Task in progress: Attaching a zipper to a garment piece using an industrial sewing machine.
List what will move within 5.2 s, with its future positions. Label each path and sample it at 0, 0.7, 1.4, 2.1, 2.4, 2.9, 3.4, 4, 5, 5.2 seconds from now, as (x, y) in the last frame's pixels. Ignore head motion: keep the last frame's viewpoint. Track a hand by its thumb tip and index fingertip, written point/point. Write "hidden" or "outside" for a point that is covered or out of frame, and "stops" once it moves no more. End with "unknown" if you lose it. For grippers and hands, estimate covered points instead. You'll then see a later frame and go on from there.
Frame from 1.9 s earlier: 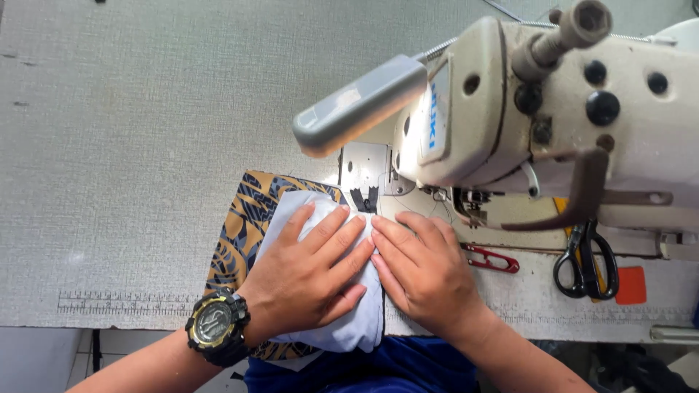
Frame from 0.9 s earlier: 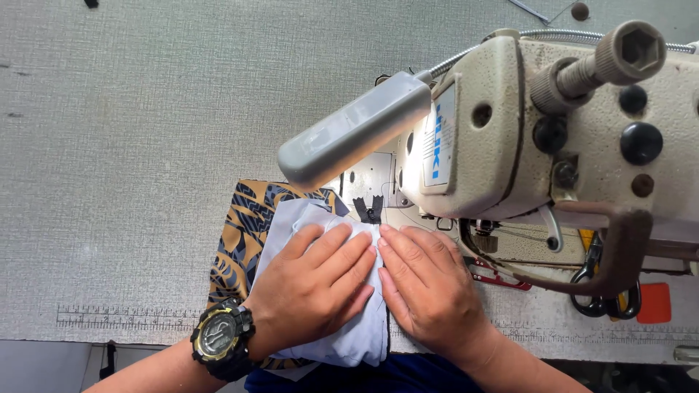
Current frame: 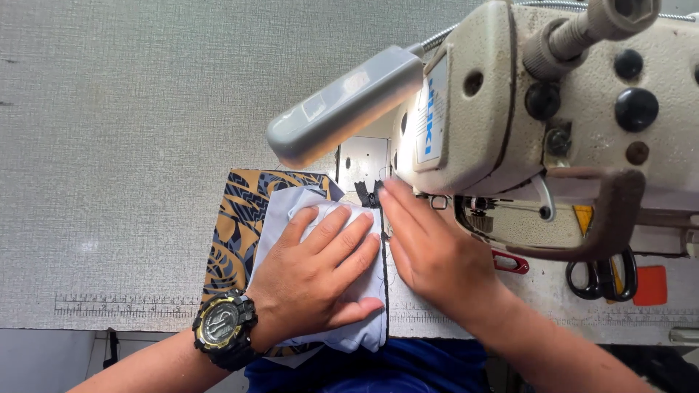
white and patterned garment piece with black zipper: (306, 260) (312, 247) (317, 245) (324, 235) (322, 232) (319, 232) (317, 236) stops
left hand: (384, 303)/(372, 239) (389, 285)/(379, 216) (394, 280)/(386, 211) (400, 263)/(388, 197) (399, 260)/(388, 195) (396, 260)/(386, 195) (395, 261)/(386, 195) (394, 257)/(387, 190) (391, 285)/(390, 231) (390, 281)/(388, 226)
right hand: (392, 226)/(381, 192) (399, 204)/(403, 186) (410, 202)/(391, 185) (426, 188)/(416, 183) (434, 185)/(430, 164) (435, 170)/(432, 160) (439, 145)/(439, 145) (438, 174)/(440, 187) (410, 222)/(397, 200) (409, 221)/(398, 194)

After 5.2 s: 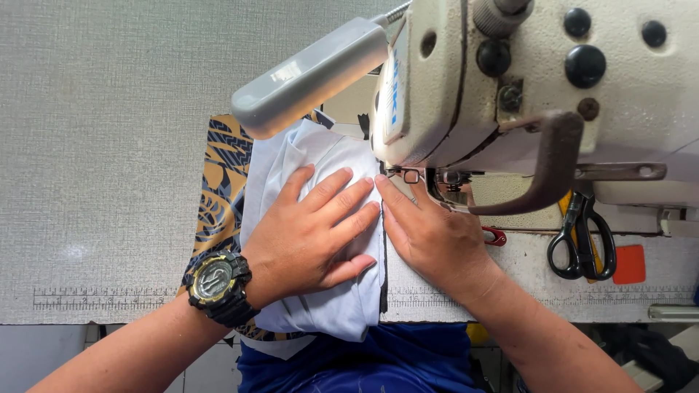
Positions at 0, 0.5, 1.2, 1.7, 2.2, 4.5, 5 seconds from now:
white and patterned garment piece with black zipper: (303, 222) (296, 214) (298, 210) (289, 200) (283, 189) (263, 181) (257, 178)
left hand: (375, 261)/(372, 207) (370, 238)/(367, 200) (371, 249)/(375, 214) (368, 233)/(371, 195) (371, 224)/(371, 194) (355, 175)/(352, 112) (352, 175)/(353, 112)
right hand: (394, 203)/(381, 177) (391, 219)/(387, 207) (381, 240)/(381, 216) (382, 215)/(380, 195) (384, 232)/(383, 211) unknown

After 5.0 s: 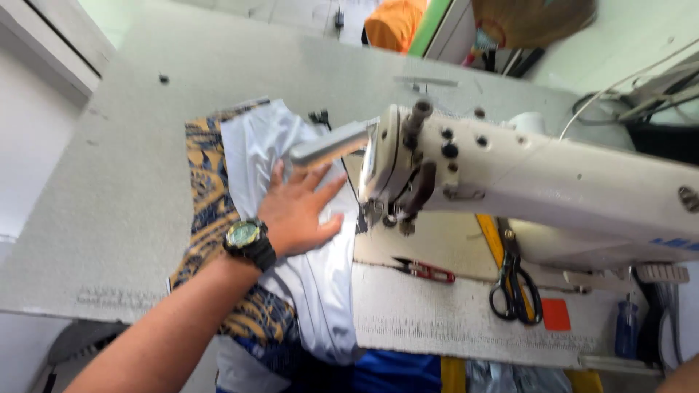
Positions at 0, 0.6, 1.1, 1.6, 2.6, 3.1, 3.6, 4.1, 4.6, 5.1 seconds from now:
white and patterned garment piece with black zipper: (273, 218) (198, 216) (183, 265) (169, 297) (169, 301) (175, 294) (178, 292) (175, 292) (174, 293) (187, 301)
red thread snips: (424, 270) (424, 270) (424, 270) (397, 271) (275, 276) (295, 215) (251, 234) (253, 226) (247, 246) (245, 261)
left hand: (341, 222)/(345, 181) (254, 178)/(243, 144) (263, 293)/(251, 235) (256, 333)/(240, 289) (256, 336)/(244, 304) (258, 337)/(247, 307) (259, 335)/(248, 305) (256, 334)/(246, 305) (255, 333)/(245, 305) (201, 251)/(196, 226)
right hand: (630, 326)/(631, 322) (609, 293)/(608, 290) (463, 291)/(465, 266) (412, 280)/(402, 264) (268, 282)/(272, 265) (302, 228)/(307, 221) (262, 235)/(266, 238) (257, 236)/(261, 232) (246, 249)/(251, 249) (239, 265)/(244, 255)

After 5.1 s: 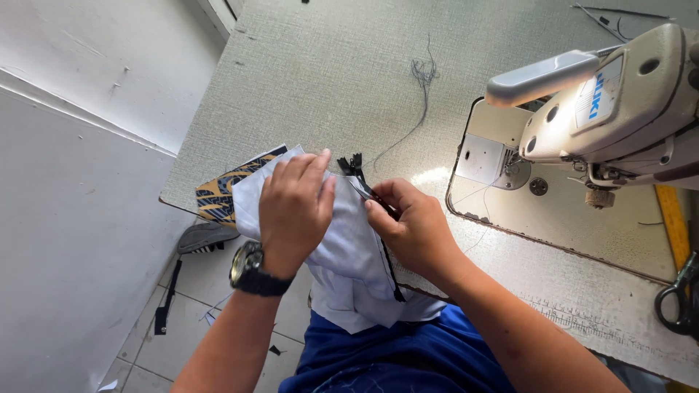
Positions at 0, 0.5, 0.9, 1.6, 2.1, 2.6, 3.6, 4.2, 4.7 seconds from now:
white and patterned garment piece with black zipper: (317, 229) (324, 231) (324, 232) (314, 225) (329, 230) (330, 230) (341, 226) (342, 209) (343, 195)
red thread snips: (379, 201) (371, 187) (370, 180) (429, 153) (396, 204) (392, 207) (399, 205) (644, 209) (644, 209)
left hand: (333, 183)/(331, 157) (334, 170)/(333, 175) (333, 170)/(331, 175) (346, 224)/(346, 216) (349, 210)/(355, 201) (342, 200)/(358, 201) (366, 205)/(383, 201) (406, 208)/(402, 166) (404, 177)/(397, 134)
right hand: (370, 204)/(371, 194) (362, 198)/(367, 189) (365, 183)/(366, 176) (423, 164)/(431, 153) (388, 210)/(389, 193) (385, 208)/(385, 196) (392, 204)/(390, 196) (451, 278)/(459, 250) (445, 276)/(446, 257)

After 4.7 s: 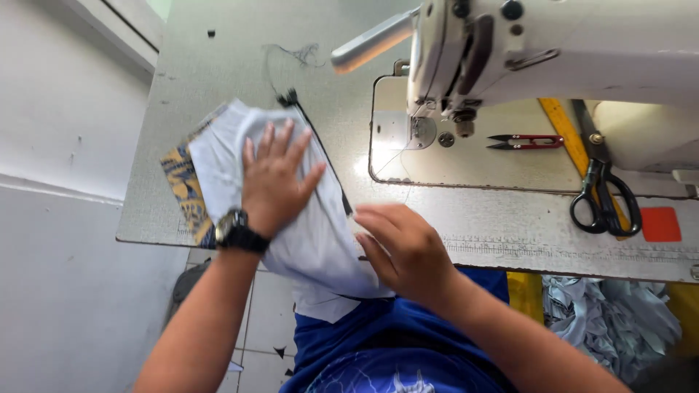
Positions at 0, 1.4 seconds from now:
white and patterned garment piece with black zipper: (273, 196) (201, 203)
left hand: (321, 166)/(308, 131) (245, 194)/(218, 167)
right hand: (353, 237)/(351, 220) (382, 273)/(395, 196)

